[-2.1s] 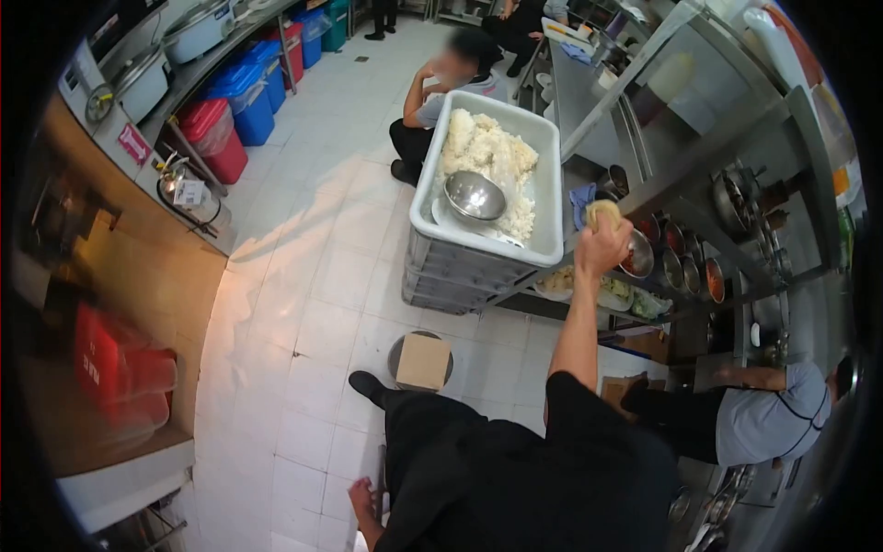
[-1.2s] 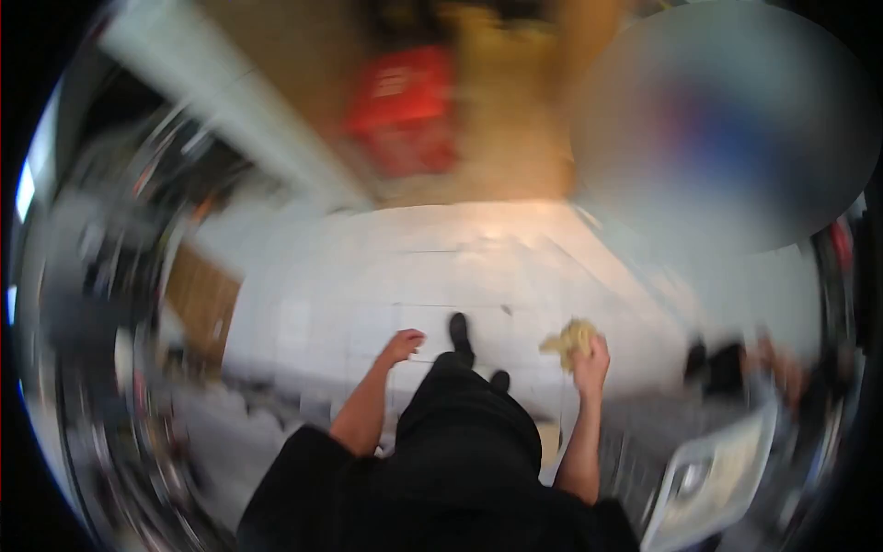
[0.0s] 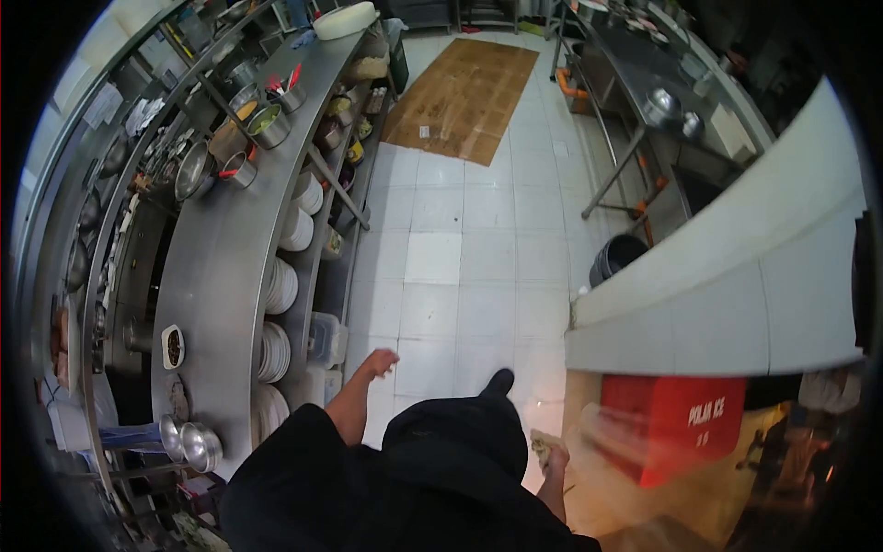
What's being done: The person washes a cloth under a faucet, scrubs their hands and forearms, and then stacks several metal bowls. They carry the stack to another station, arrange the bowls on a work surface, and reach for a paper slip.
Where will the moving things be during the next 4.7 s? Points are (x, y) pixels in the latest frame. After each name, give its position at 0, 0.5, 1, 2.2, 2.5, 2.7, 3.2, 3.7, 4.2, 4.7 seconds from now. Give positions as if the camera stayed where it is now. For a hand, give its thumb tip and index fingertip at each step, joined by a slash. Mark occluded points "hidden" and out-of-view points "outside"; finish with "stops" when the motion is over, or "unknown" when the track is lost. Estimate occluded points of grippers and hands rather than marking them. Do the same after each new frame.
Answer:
yellow cloth: (546, 446) (583, 179) (628, 108) (654, 87) (679, 91) (668, 70) (657, 49) (659, 54) (655, 50) (657, 47)
left hand: (399, 357)/(399, 358) (430, 328)/(430, 332) (483, 116)/(481, 119) (560, 23)/(561, 28) (600, 22)/(604, 25) (614, 27)/(618, 30) (636, 36)/(638, 38) (663, 54)/(664, 54) (657, 50)/(658, 51) (657, 47)/(657, 49)
right hand: (548, 444)/(549, 441) (588, 179)/(584, 175) (631, 109)/(635, 109) (651, 84)/(658, 90) (669, 86)/(676, 91) (666, 70)/(669, 71) (662, 51)/(663, 54) (668, 56)/(669, 59) (666, 47)/(666, 51) (675, 50)/(676, 55)

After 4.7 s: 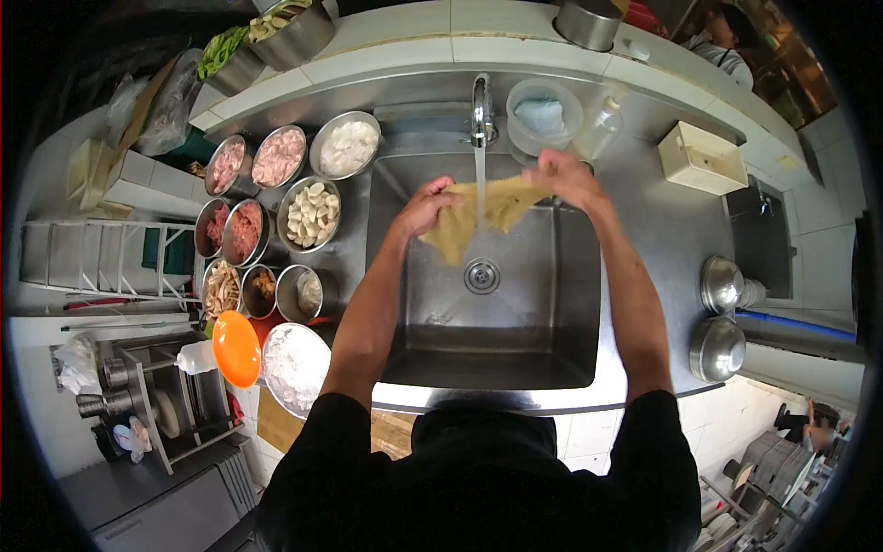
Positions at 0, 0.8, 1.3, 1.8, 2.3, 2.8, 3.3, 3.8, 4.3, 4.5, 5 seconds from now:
yellow cloth: (479, 210) (513, 219) (459, 246) (487, 230) (536, 208) (466, 213) (476, 215) (508, 236) (518, 184) (522, 162) (532, 106)
left hand: (464, 201)/(463, 199) (515, 188)/(522, 179) (443, 226)/(449, 227) (482, 219)/(470, 194) (508, 189)/(514, 182) (449, 209)/(452, 195) (468, 218)/(469, 198) (497, 228)/(519, 199) (499, 225)/(501, 216) (505, 249)/(507, 232) (492, 249)/(493, 247)
right hand: (535, 169)/(543, 173) (546, 207)/(541, 196) (456, 248)/(461, 241) (473, 228)/(472, 219) (552, 232)/(553, 218) (478, 214)/(474, 208) (478, 218)/(472, 197) (497, 221)/(495, 215) (493, 230)/(499, 223) (508, 248)/(507, 228) (549, 127)/(541, 97)

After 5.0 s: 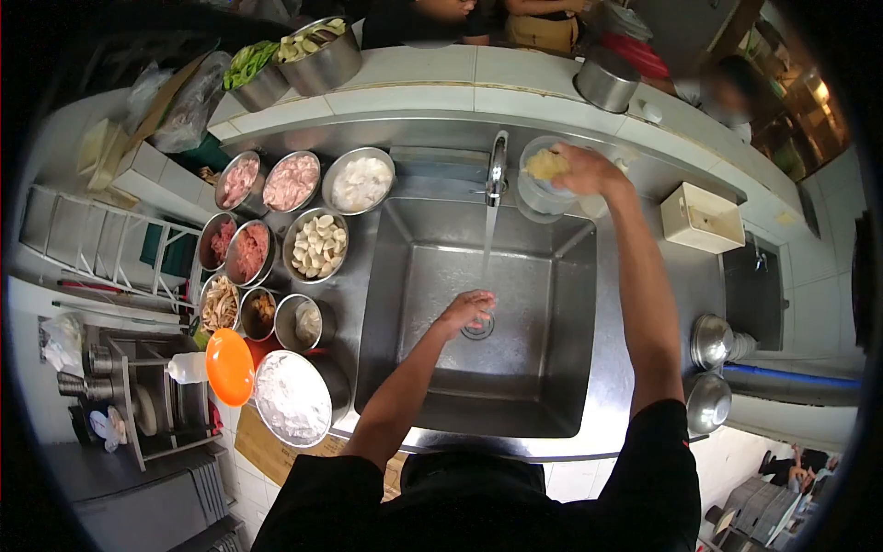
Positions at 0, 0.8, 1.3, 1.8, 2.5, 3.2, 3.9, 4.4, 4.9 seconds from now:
yellow cloth: (545, 166) (544, 167) (529, 281) (501, 299) (509, 290) (489, 288) (442, 267) (439, 280) (457, 298)
left hand: (491, 300)/(492, 297) (478, 313)/(483, 306) (521, 249)/(525, 237) (512, 270)/(515, 271) (508, 278)/(495, 269) (481, 284)/(479, 275) (442, 266)/(441, 258) (419, 291)/(414, 289) (428, 290)/(420, 286)
right hand: (560, 189)/(555, 157) (552, 171)/(551, 153) (546, 274)/(528, 262) (487, 299)/(485, 291) (521, 297)/(521, 289) (493, 253)/(494, 260) (441, 250)/(437, 245) (448, 259)/(444, 255) (460, 265)/(461, 264)

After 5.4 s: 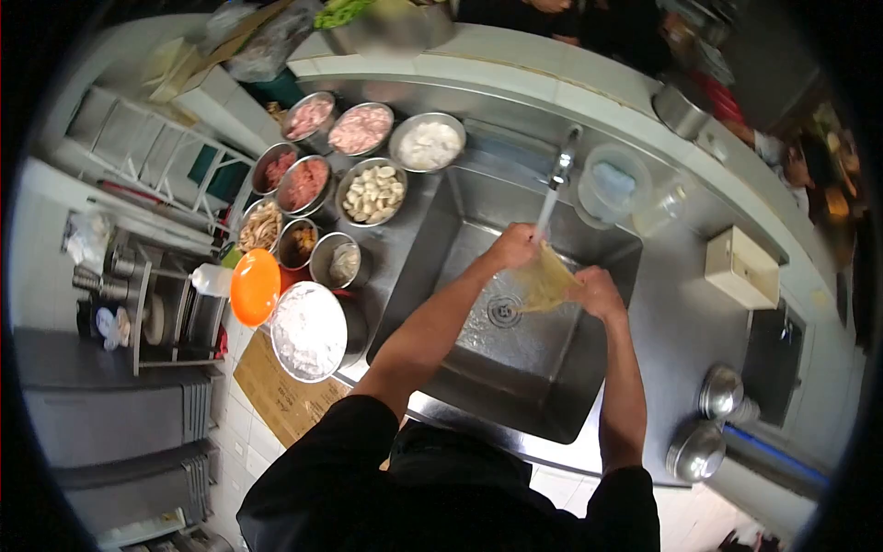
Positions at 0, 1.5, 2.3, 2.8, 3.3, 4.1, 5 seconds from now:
yellow cloth: (545, 279) (574, 304) (580, 285) (529, 316) (553, 286) hidden (550, 313)
left hand: (536, 241)/(537, 239) (555, 258)/(560, 265) (565, 271)/(553, 272) (554, 259)/(560, 269) (549, 272)/(541, 278) (548, 260)/(557, 270) (547, 271)/(557, 290)
right hand: (569, 287)/(573, 283) (563, 254)/(557, 268) (607, 267)/(601, 261) (557, 254)/(554, 267) (571, 274)/(566, 275) (541, 265)/(544, 270) (581, 287)/(574, 295)

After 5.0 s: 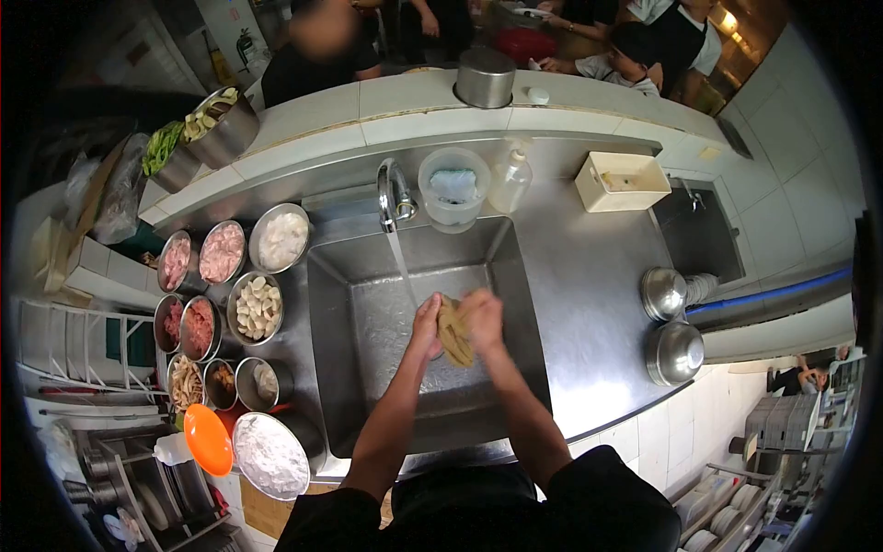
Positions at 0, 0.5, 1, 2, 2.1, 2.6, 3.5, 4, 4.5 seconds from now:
yellow cloth: (455, 331) (433, 337) (410, 317) (456, 295) (462, 296) (453, 308) (395, 293) (361, 314) (374, 325)
left hand: (433, 297)/(452, 307) (422, 305)/(426, 297) (399, 309)/(398, 296) (430, 263)/(432, 257) (433, 260)/(432, 255) (450, 284)/(452, 279) (378, 286)/(380, 274) (343, 316)/(341, 303) (361, 334)/(354, 321)
right hand: (468, 295)/(466, 305) (407, 279)/(414, 279) (392, 297)/(400, 285) (476, 286)/(493, 287) (485, 291)/(503, 294) (450, 315)/(452, 294) (418, 316)/(417, 300) (393, 324)/(382, 308) (393, 328)/(390, 316)

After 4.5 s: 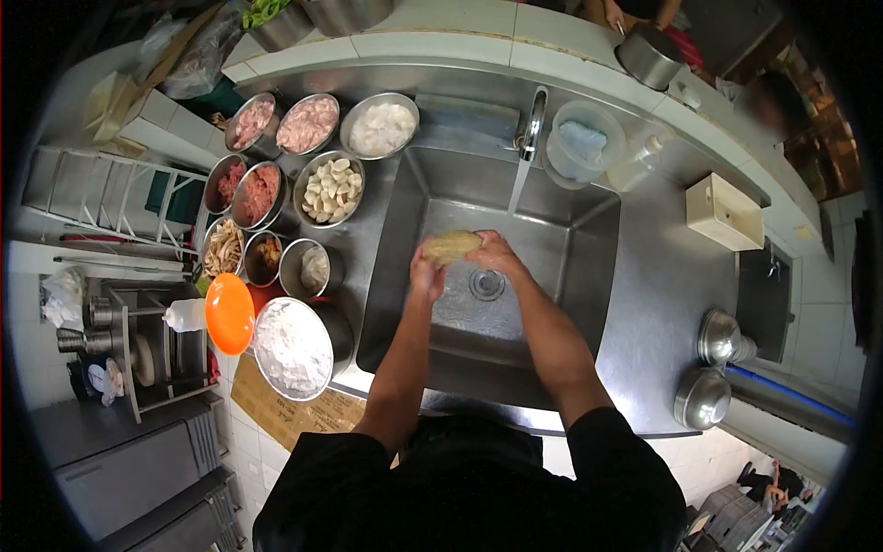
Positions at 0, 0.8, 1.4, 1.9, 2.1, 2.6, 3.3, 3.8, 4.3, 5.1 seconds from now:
yellow cloth: (451, 247) (526, 236) (541, 277) (527, 271) (521, 269) (507, 263) (483, 234) (467, 217) (529, 263) hidden
left hand: (435, 252)/(430, 235) (534, 224)/(538, 212) (528, 262)/(547, 252) (501, 264)/(503, 255) (480, 256)/(481, 246) (498, 247)/(501, 241) (505, 250)/(510, 239) (471, 253)/(454, 229) (518, 255)/(538, 241) (488, 323)/(487, 312)
right hand: (469, 257)/(469, 243) (537, 232)/(534, 221) (529, 267)/(524, 267) (502, 263)/(502, 250) (479, 253)/(472, 223) (496, 257)/(485, 242) (505, 253)/(509, 244) (471, 227)/(476, 219) (517, 242)/(517, 248) (490, 323)/(494, 314)

